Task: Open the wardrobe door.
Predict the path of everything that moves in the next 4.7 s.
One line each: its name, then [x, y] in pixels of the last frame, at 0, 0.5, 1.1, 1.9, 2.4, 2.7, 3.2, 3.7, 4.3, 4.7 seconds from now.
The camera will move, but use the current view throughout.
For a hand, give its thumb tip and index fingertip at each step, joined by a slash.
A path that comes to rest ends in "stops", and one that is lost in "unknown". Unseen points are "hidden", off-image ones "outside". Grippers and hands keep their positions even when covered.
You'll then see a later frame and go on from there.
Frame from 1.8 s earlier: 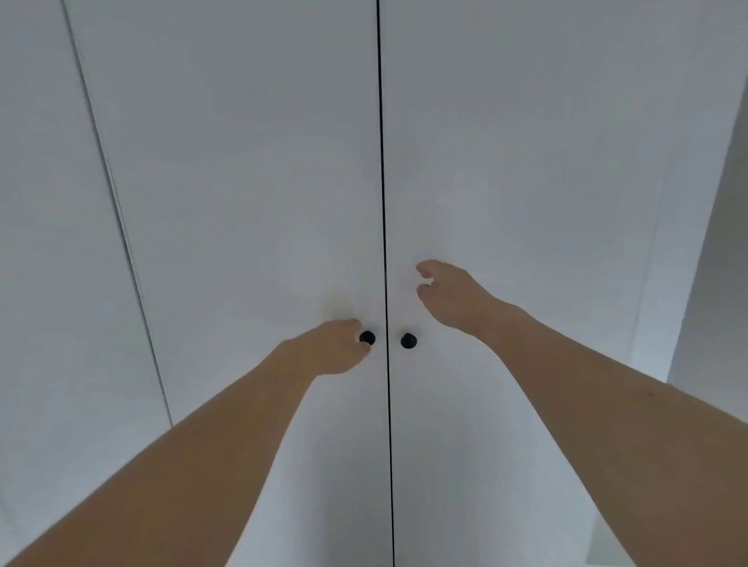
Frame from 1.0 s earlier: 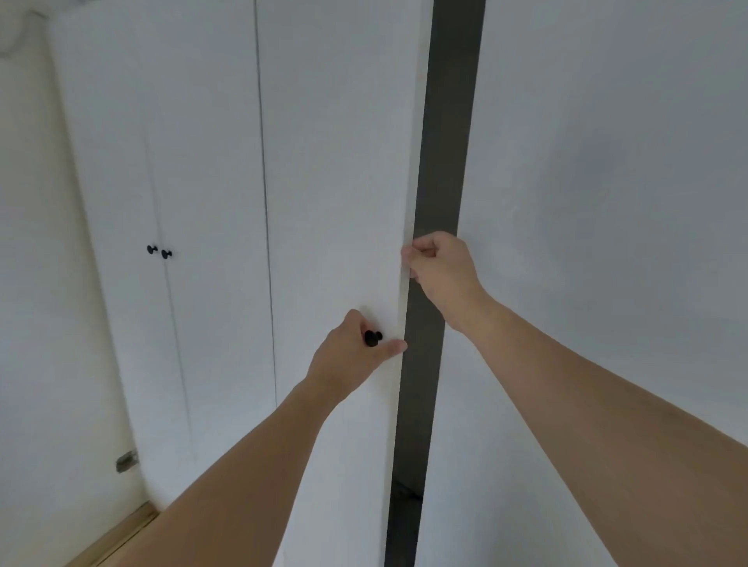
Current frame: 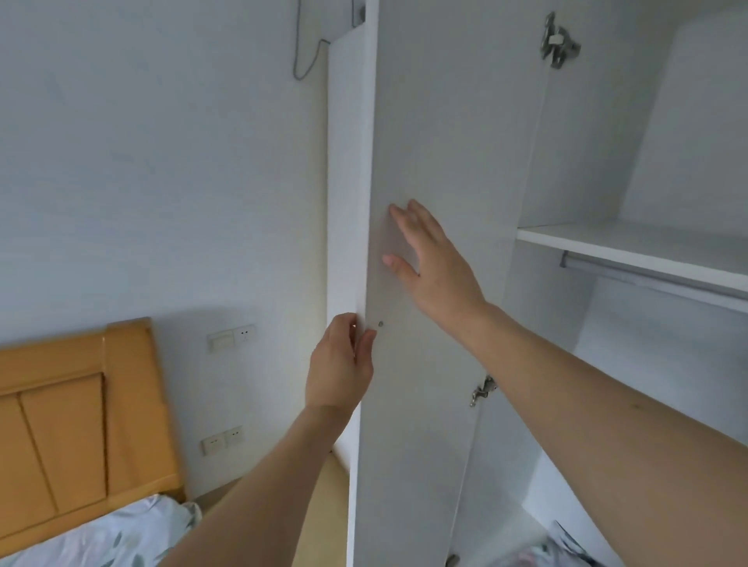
white wardrobe door with black knob: [432, 281] [429, 280] [415, 264] stops
left hand: [367, 329]/[359, 330] [337, 307]/[332, 306] [433, 311]/[411, 272] [720, 376]/[699, 337] outside outside outside unknown
right hand: [389, 250]/[395, 204] [366, 254]/[367, 215] [533, 250]/[540, 201] outside outside outside outside unknown

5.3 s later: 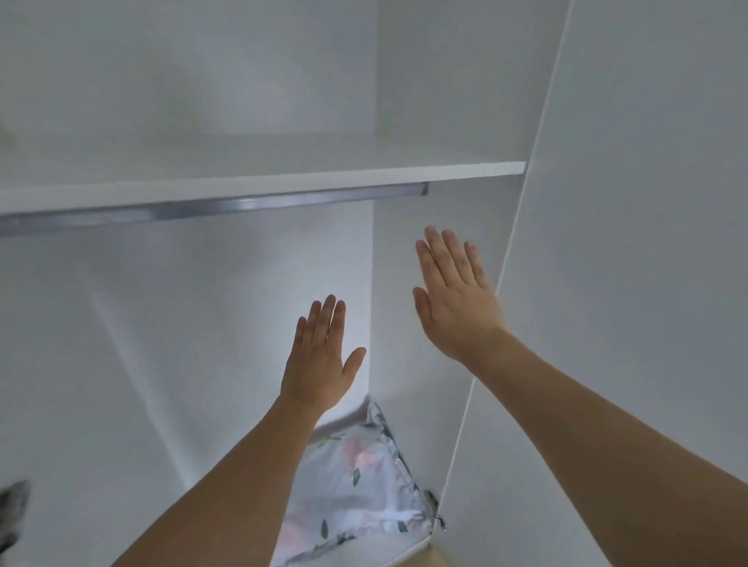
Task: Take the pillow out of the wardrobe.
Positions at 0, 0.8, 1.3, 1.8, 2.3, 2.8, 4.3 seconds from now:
floral pillow with ruffled border: [351, 491] [351, 491] [314, 511] [313, 498] [308, 518] [271, 444] outside
left hand: [360, 346]/[339, 304] [290, 522]/[279, 494] [312, 541]/[299, 510] [305, 531]/[297, 509] [297, 529]/[295, 519] [247, 452]/[245, 463] unknown
right hand: [418, 284]/[426, 237] [324, 487]/[325, 462] [327, 534]/[326, 490] [325, 522]/[326, 494] [327, 511]/[327, 508] [285, 455]/[298, 448] outside

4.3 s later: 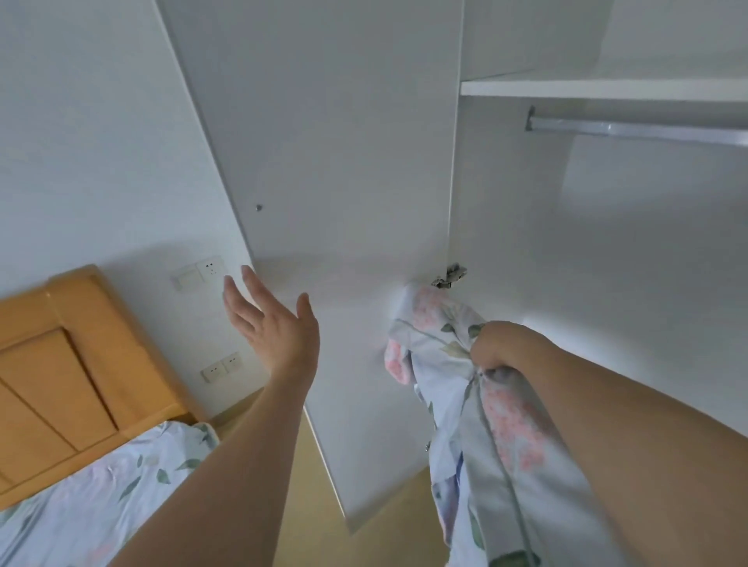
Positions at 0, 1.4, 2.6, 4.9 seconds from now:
white wardrobe door with black knob: [345, 234] [554, 209] [556, 180] [551, 199]
floral pillow with ruffled border: [491, 433] [745, 536] [723, 542] outside
left hand: [301, 295]/[244, 269] [669, 325]/[614, 252] [681, 320]/[643, 260] [689, 383]/outside
right hand: [476, 357]/[478, 356] outside outside outside

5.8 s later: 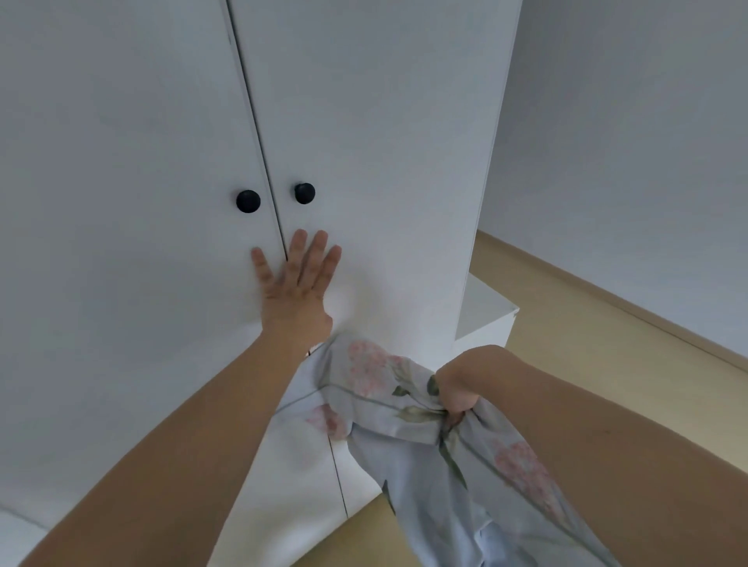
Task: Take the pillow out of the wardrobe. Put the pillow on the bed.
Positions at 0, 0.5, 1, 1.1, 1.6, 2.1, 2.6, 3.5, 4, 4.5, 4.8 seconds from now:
white wardrobe door with black knob: [380, 228] [395, 207] [395, 207] [395, 207] hidden hidden hidden hidden hidden hidden hidden
floral pillow with ruffled border: [438, 450] [414, 422] outside outside hidden hidden hidden hidden hidden hidden hidden
left hand: [332, 308]/[334, 245] [351, 407]/[349, 346] outside outside unknown
right hand: [438, 419]/[458, 404] [427, 381]/[436, 374] [178, 526]/[166, 514] outside unknown

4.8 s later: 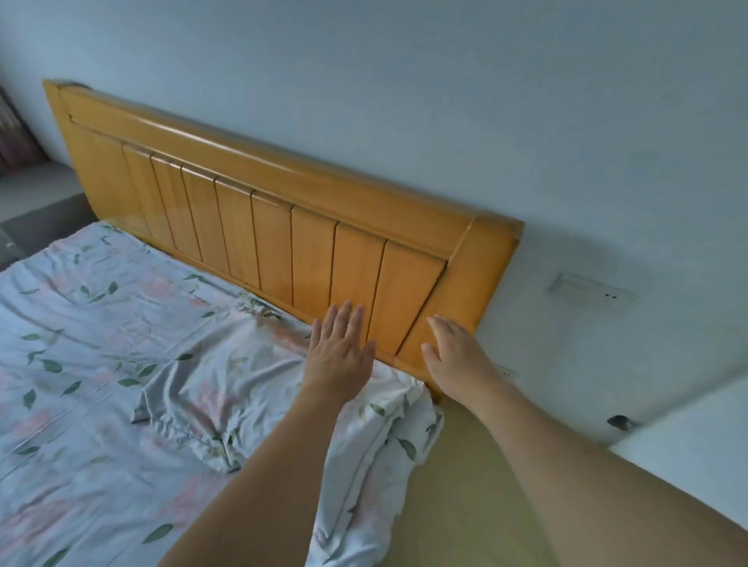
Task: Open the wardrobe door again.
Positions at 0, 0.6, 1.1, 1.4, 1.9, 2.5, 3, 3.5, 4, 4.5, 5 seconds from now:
white wardrobe door with black knob: [695, 450] [695, 450] [695, 450] [695, 450] outside outside outside outside outside outside outside
left hand: [372, 336]/[358, 302] outside outside outside outside outside outside outside outside outside outside
right hand: [424, 339]/[431, 311] outside unknown

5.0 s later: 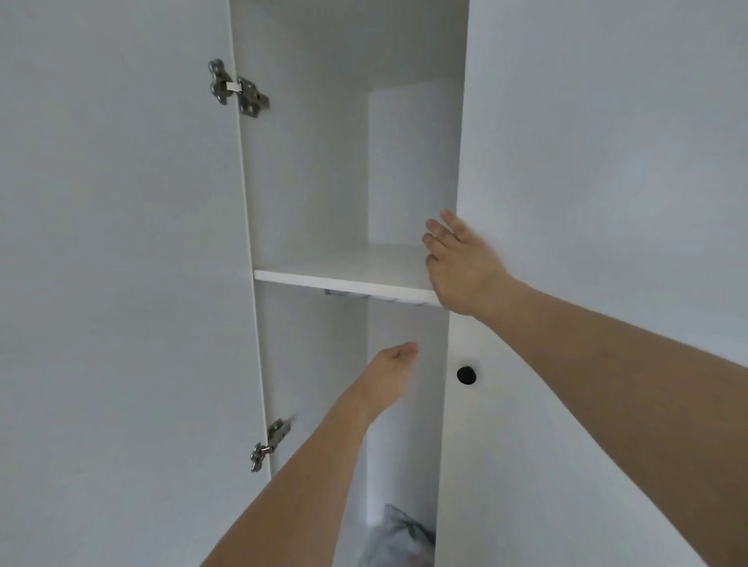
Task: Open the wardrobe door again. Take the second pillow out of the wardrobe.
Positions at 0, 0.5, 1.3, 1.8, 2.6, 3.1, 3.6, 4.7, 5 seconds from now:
white wardrobe door with black knob: [596, 286] [626, 328] [583, 403] outside outside outside outside outside hidden
left hand: [415, 349]/[424, 362] [443, 354]/[459, 356] [454, 447]/[462, 449] outside/[648, 504] unknown
right hand: [430, 270]/[426, 247] [445, 274]/[456, 277] [464, 308]/[486, 307] [588, 386]/[574, 313] unknown

